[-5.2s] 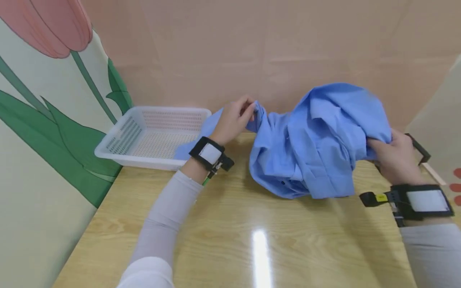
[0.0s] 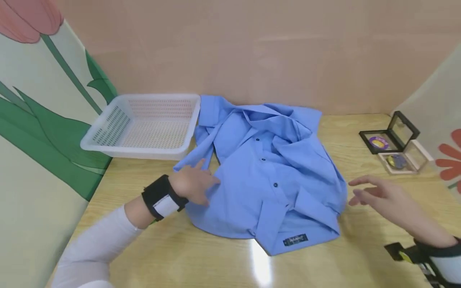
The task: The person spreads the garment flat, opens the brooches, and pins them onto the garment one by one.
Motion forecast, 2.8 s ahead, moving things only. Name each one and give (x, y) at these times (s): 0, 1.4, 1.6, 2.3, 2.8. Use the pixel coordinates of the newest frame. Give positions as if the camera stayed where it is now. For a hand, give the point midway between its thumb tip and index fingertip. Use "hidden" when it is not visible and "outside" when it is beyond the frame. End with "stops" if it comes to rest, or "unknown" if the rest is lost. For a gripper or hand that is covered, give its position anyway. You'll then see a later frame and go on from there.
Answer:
left hand: (229, 189) (232, 154) (232, 155) (262, 137) unknown

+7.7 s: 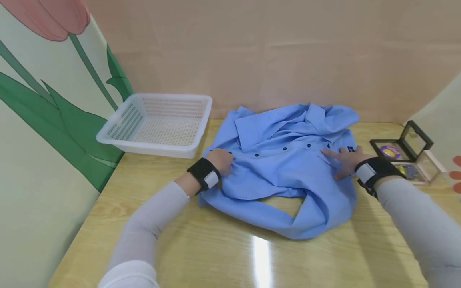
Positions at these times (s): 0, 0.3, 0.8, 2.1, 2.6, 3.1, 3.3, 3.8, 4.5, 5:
blue button-up shirt: (286, 158) (286, 161) (286, 161) (290, 170) (295, 171) (295, 176) (294, 178) (294, 179) (294, 177) (293, 174)
left hand: (239, 166) (235, 163) (236, 165) (264, 210) (282, 224) (258, 190) (262, 201) (279, 209) (312, 216) (319, 220)
right hand: (340, 165) (340, 154) (325, 148) (314, 143) (307, 141) (318, 150) (312, 156) (307, 161) (306, 158) (302, 156)

